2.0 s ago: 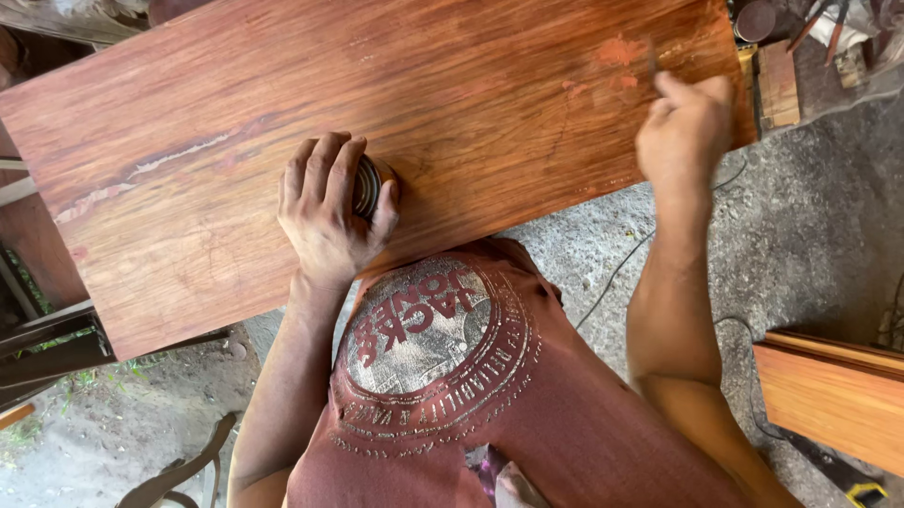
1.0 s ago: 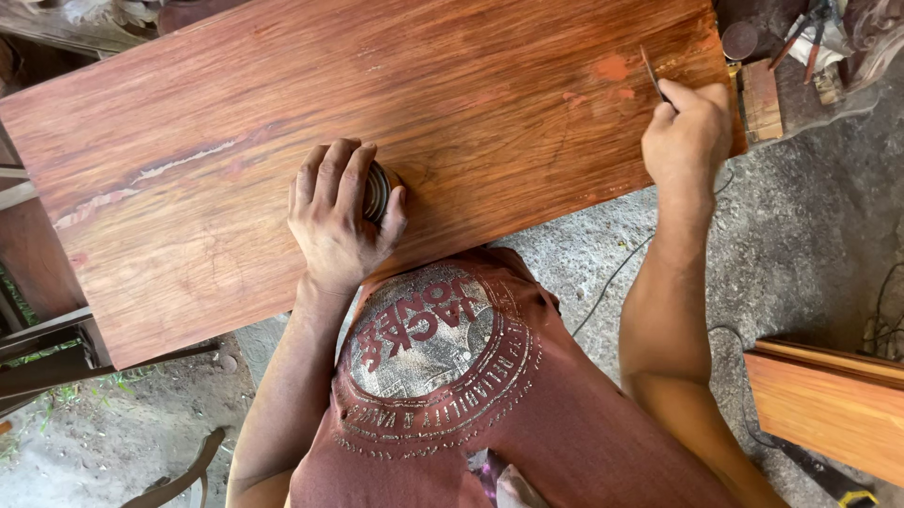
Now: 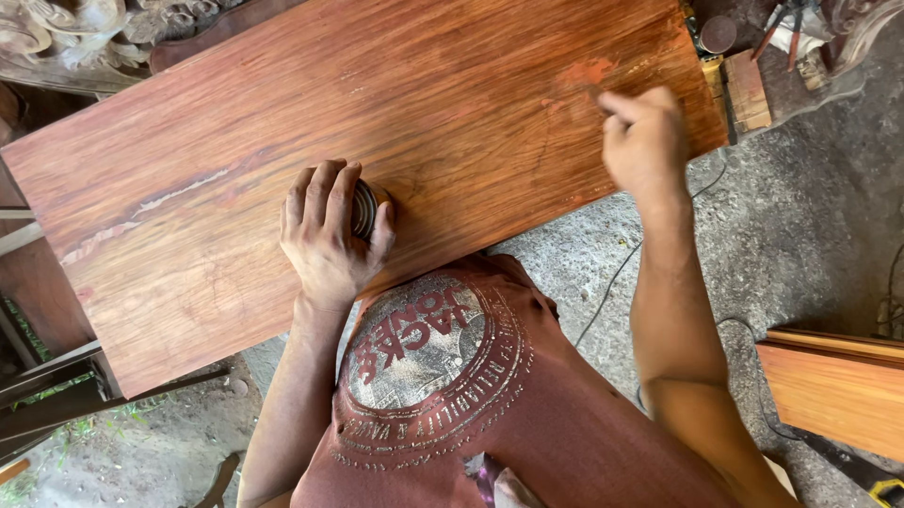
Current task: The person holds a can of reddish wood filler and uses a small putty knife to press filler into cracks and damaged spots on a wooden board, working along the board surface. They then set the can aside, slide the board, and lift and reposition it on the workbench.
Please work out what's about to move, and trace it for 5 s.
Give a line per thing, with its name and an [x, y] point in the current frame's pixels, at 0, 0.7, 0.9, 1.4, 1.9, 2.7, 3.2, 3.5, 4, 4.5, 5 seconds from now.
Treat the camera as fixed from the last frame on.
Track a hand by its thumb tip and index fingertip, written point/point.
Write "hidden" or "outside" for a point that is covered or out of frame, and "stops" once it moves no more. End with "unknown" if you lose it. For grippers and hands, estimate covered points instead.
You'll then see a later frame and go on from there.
small putty knife: [603, 103] [634, 99] [689, 71] [658, 80] [672, 74] [563, 127] [614, 80] [592, 114] [476, 117] [423, 90] [307, 225]
yellow can of wood filler: [371, 210] [375, 210] [375, 211] [372, 212] [372, 212] [363, 206] [362, 207] [352, 204] [351, 168] [327, 212] [327, 212]
round metal can lid: [356, 210] [357, 210] [357, 212] [354, 213] [358, 213] [351, 201] [347, 201] [338, 195] [345, 157] [266, 229] [191, 327]
left hand: [383, 202]/[352, 163] [385, 204]/[354, 167] [384, 203]/[353, 166] [382, 205]/[350, 167] [383, 205]/[352, 166] [384, 200]/[341, 163] [378, 205]/[344, 167] [377, 206]/[350, 169] [366, 160]/[332, 131] [279, 219]/[228, 200] [202, 303]/[158, 309]
right hand: [610, 122]/[605, 102] [653, 121]/[650, 106] [692, 97]/[685, 79] [661, 101]/[649, 86] [675, 97]/[677, 87] [572, 146]/[554, 136] [637, 98]/[625, 84] [620, 124]/[606, 114] [503, 121]/[482, 116] [457, 84]/[425, 82] [317, 215]/[291, 217]

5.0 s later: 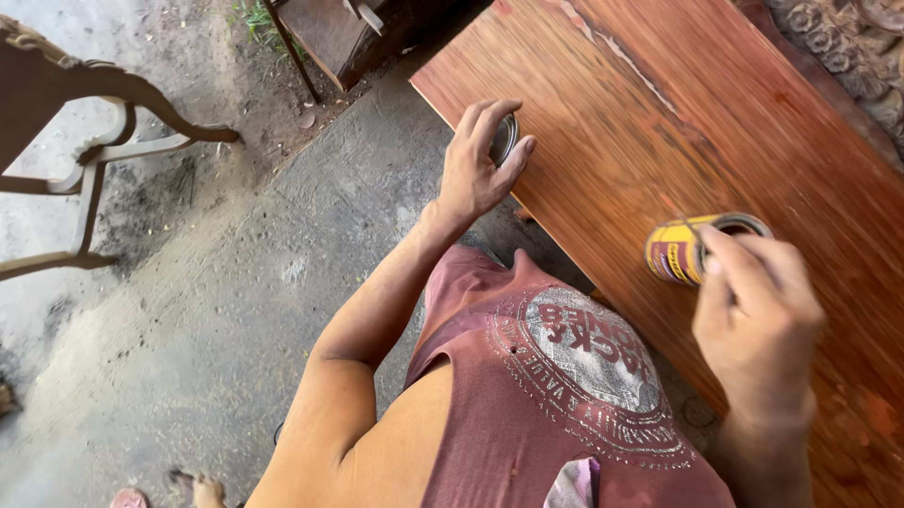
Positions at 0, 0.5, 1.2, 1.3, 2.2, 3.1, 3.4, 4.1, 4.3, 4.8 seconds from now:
small putty knife: [702, 254] [533, 57] [543, 77] [548, 63] [527, 21] [543, 52] [533, 62] [532, 65] [545, 34] [553, 50]
round metal can lid: [501, 138] [474, 116] stops
left hand: [530, 143]/[514, 104] [494, 135]/[493, 83] [486, 134]/[492, 84] stops
right hand: [717, 261]/[712, 240] [539, 76]/[532, 46] [540, 88]/[531, 66] [551, 78]/[546, 55] [548, 24]/[527, 25] [554, 66]/[541, 46] [544, 82]/[530, 56] [541, 73]/[527, 56] [562, 49]/[543, 33] [566, 62]/[551, 48]

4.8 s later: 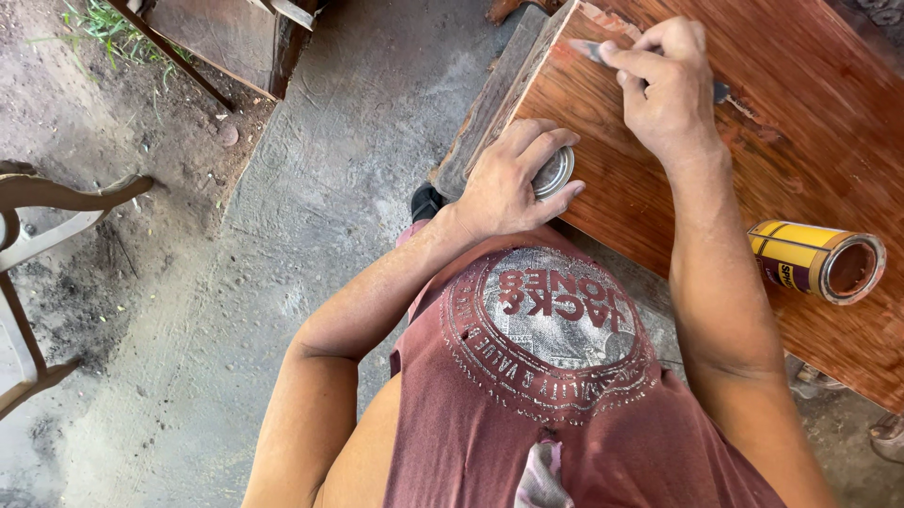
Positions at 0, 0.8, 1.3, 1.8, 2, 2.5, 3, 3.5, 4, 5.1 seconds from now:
small putty knife: [605, 55] [596, 72] [599, 68] [760, 172] [859, 285] [745, 304] [701, 350] [692, 211] outside outside
round metal can lid: [551, 168] [552, 168] [552, 167] [535, 172] [522, 159] [526, 156] [530, 142] [548, 177] [555, 190] [561, 188]
left hand: [577, 190]/[573, 136] [577, 189]/[574, 138] [577, 188]/[573, 134] [556, 193]/[557, 139] [544, 180]/[547, 127] [545, 169]/[548, 123] [551, 153]/[549, 108] [550, 199]/[570, 150] [558, 213]/[583, 167] [563, 208]/[588, 164]
right hand: [621, 66]/[604, 55] [616, 87]/[599, 70] [616, 84]/[600, 68] [766, 202]/[774, 179] [865, 314]/[872, 280] [749, 325]/[752, 311] [706, 366]/[709, 347] [692, 225]/[696, 207] outside [726, 10]/outside

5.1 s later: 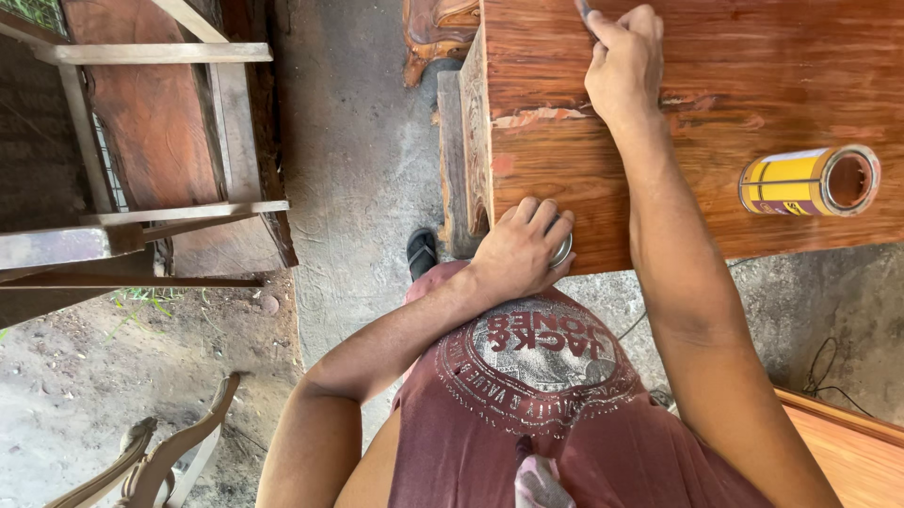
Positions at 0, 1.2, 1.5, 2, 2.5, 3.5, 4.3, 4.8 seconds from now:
small putty knife: [589, 20] [693, 303] [679, 361] [714, 378] [772, 374] [789, 321] outside outside
yellow can of wood filler: [808, 183] [808, 183] [808, 183] [808, 183] [808, 183] [802, 193] outside outside
round metal can lid: [558, 246] [530, 231] [560, 315] [677, 310] [812, 173] [806, 178] outside outside
left hand: [570, 260]/[568, 215] [546, 241]/[542, 199] [580, 322]/[577, 288] [690, 326]/[702, 284] [813, 202]/[860, 142] [811, 208]/[817, 138] outside outside
right hand: [601, 30]/outside [693, 315]/[698, 296] [682, 371]/[684, 355] [715, 391]/[713, 376] [773, 384]/[779, 373] [794, 332]/[793, 323] outside outside

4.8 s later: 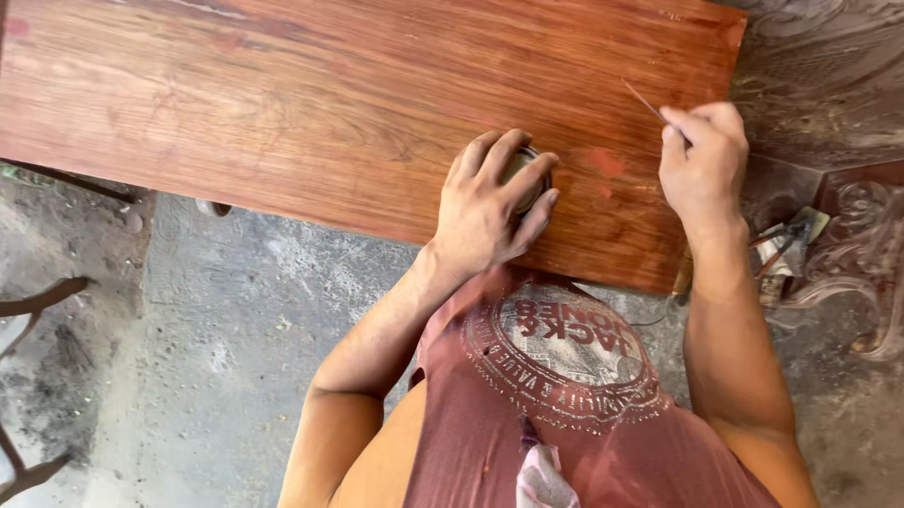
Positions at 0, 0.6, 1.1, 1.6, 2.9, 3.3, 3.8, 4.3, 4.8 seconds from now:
small putty knife: [664, 117] [643, 61] [629, 86] [629, 153] [672, 87] [647, 95] [642, 100] [627, 108] [647, 109]
round metal can lid: [524, 179] [520, 187] [525, 180] [467, 176] [529, 174] stops
left hand: [553, 196]/[552, 155] [551, 200]/[547, 159] [559, 202]/[543, 148] [497, 178]/[474, 143] [562, 177]/[549, 138] stops
right hand: [672, 130]/[667, 116] [662, 78]/[650, 74] [644, 94]/[632, 80] [654, 149]/[638, 137] [684, 112]/[681, 93] [661, 115]/[654, 101] [664, 115]/[655, 101] [646, 130]/[639, 112] [660, 132]/[652, 114]

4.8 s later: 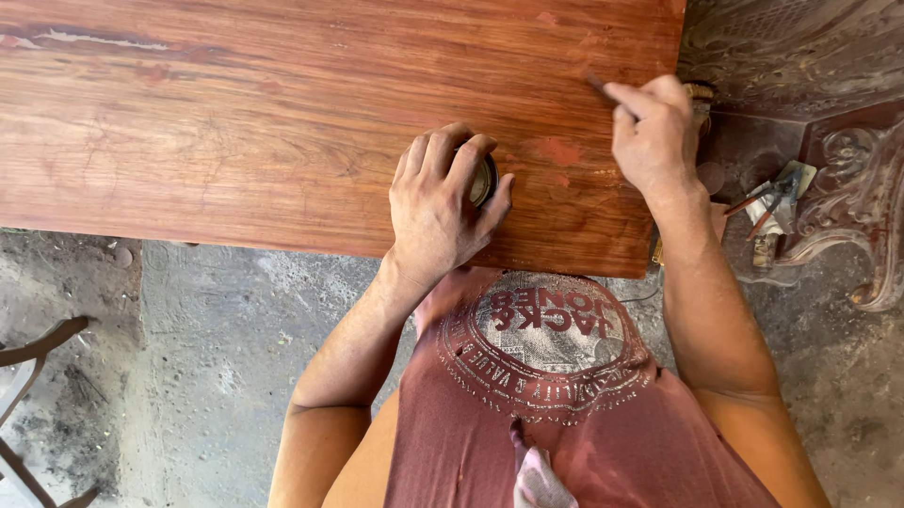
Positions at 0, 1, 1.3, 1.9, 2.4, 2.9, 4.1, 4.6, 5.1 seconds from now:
small putty knife: [605, 89] [642, 7] [650, 8] [716, 26] [724, 30] [706, 40] [668, 70] [538, 3] [579, 149]
left hand: [507, 178]/[488, 140] [512, 175]/[491, 139] [511, 178]/[491, 140] [512, 179]/[493, 140] [509, 179]/[493, 140] [510, 177]/[491, 138] [508, 181]/[488, 143] [515, 174]/[494, 134] [503, 222]/[494, 143]
right hand: [620, 110]/[610, 94] [647, 33]/[638, 11] [656, 33]/[646, 8] [723, 41]/[722, 13] [735, 52]/[727, 28] [699, 52]/[703, 23] [679, 70]/[661, 63] [548, 11]/outside [586, 156]/[576, 141]

